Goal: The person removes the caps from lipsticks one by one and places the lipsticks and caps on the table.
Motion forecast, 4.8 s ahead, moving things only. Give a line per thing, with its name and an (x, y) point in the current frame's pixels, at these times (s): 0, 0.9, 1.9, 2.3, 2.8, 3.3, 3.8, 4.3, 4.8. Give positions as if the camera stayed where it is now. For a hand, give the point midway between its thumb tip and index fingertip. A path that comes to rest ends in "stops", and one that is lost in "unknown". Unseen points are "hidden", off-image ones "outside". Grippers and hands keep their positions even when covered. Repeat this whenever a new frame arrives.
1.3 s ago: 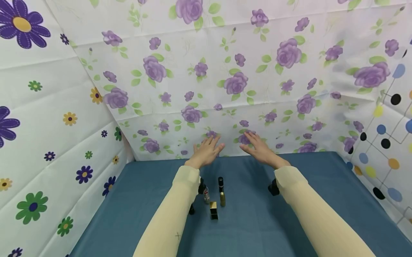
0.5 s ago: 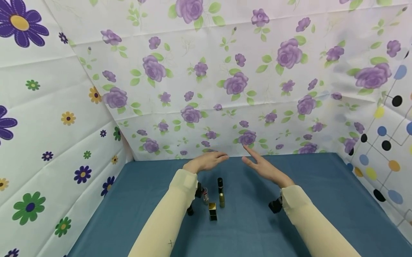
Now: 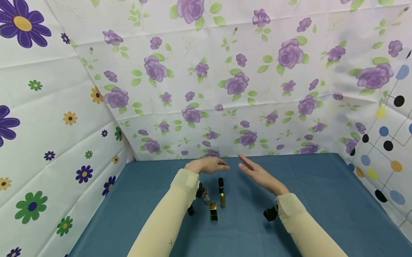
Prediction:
round black lipstick with coral tip: (221, 190) (221, 190) (221, 190) (222, 189) (223, 189) (226, 186) (228, 181) (229, 175) (230, 174)
round black lipstick cap: (221, 182) (221, 182) (221, 182) (221, 183) (222, 180) (225, 176) (227, 172) (230, 165) (230, 164)
left hand: (226, 167) (225, 175) (222, 181) (221, 181) (221, 177) (225, 172) (229, 167) (233, 159) (235, 157)
right hand: (236, 158) (229, 171) (224, 176) (223, 177) (222, 177) (222, 177) (223, 175) (225, 168) (226, 166)

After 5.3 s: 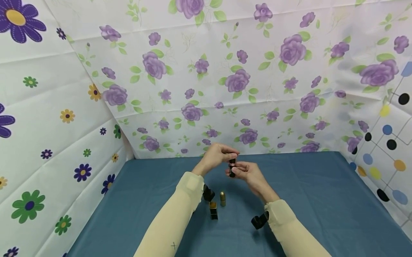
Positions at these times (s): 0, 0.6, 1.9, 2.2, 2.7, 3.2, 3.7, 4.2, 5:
round black lipstick with coral tip: (232, 172) (239, 172) (273, 169) (272, 172) (272, 176) (272, 178) stops
round black lipstick cap: (232, 161) (229, 144) (261, 171) (262, 176) (265, 178) stops
left hand: (235, 154) (231, 138) (261, 165) (263, 170) (266, 175) stops
right hand: (227, 164) (233, 168) (267, 164) (266, 168) (267, 173) (267, 175) stops

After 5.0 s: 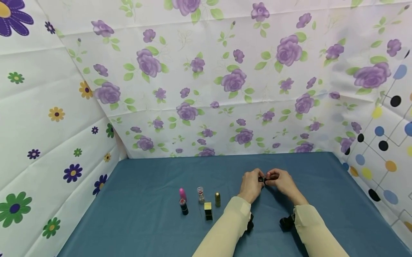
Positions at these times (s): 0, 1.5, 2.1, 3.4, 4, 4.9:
round gold lipstick base: (218, 203) (218, 203) (218, 203) (218, 203) (218, 203) (227, 199)
round gold lipstick cap: (218, 196) (218, 196) (218, 196) hidden hidden (225, 193)
left hand: (260, 178) (254, 159) (239, 164) (223, 192) (220, 195) (225, 188)
right hand: (262, 178) (256, 155) (246, 160) (231, 177) (228, 185) (226, 190)

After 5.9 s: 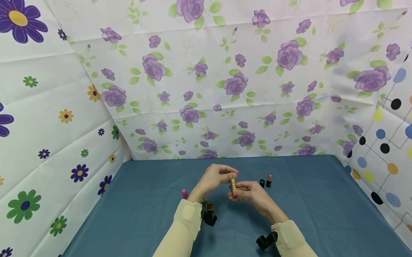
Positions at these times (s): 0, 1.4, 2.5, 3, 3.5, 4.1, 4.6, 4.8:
round gold lipstick base: (233, 188) (233, 190) (258, 173) (265, 174) (269, 177) (276, 182) (275, 186) (274, 187)
round gold lipstick cap: (232, 181) (229, 165) (246, 172) (254, 181) (257, 183) (263, 187) stops
left hand: (234, 172) (231, 157) (244, 161) (253, 170) (257, 177) (263, 182) stops
right hand: (228, 186) (229, 190) (252, 173) (260, 176) (264, 178) (270, 184) (269, 188) (268, 188)

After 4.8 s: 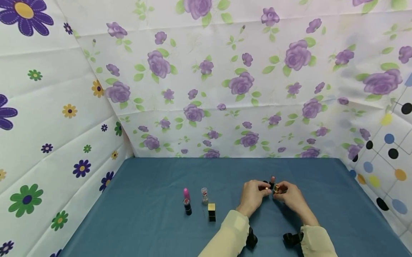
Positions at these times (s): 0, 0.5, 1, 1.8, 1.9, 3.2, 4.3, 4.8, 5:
left hand: (267, 187) (268, 189) (268, 190) (271, 179) (271, 178) (236, 176) (222, 199) (217, 207) (214, 209)
right hand: (270, 190) (271, 191) (271, 191) (281, 176) (281, 173) (243, 175) (229, 192) (224, 195) (223, 197)

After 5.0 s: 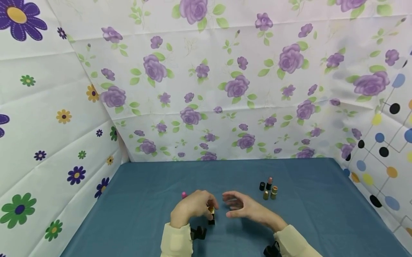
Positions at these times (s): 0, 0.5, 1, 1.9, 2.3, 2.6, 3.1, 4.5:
square black lipstick with gold trim: (211, 216) (213, 216) (218, 204) (224, 188) (225, 190) (224, 190) (223, 189) (228, 186)
left hand: (213, 211) (213, 207) (218, 196) (223, 175) (225, 176) (224, 176) (222, 174) (225, 171)
right hand: (222, 199) (221, 201) (218, 200) (219, 190) (220, 191) (220, 192) (218, 190) (223, 188)

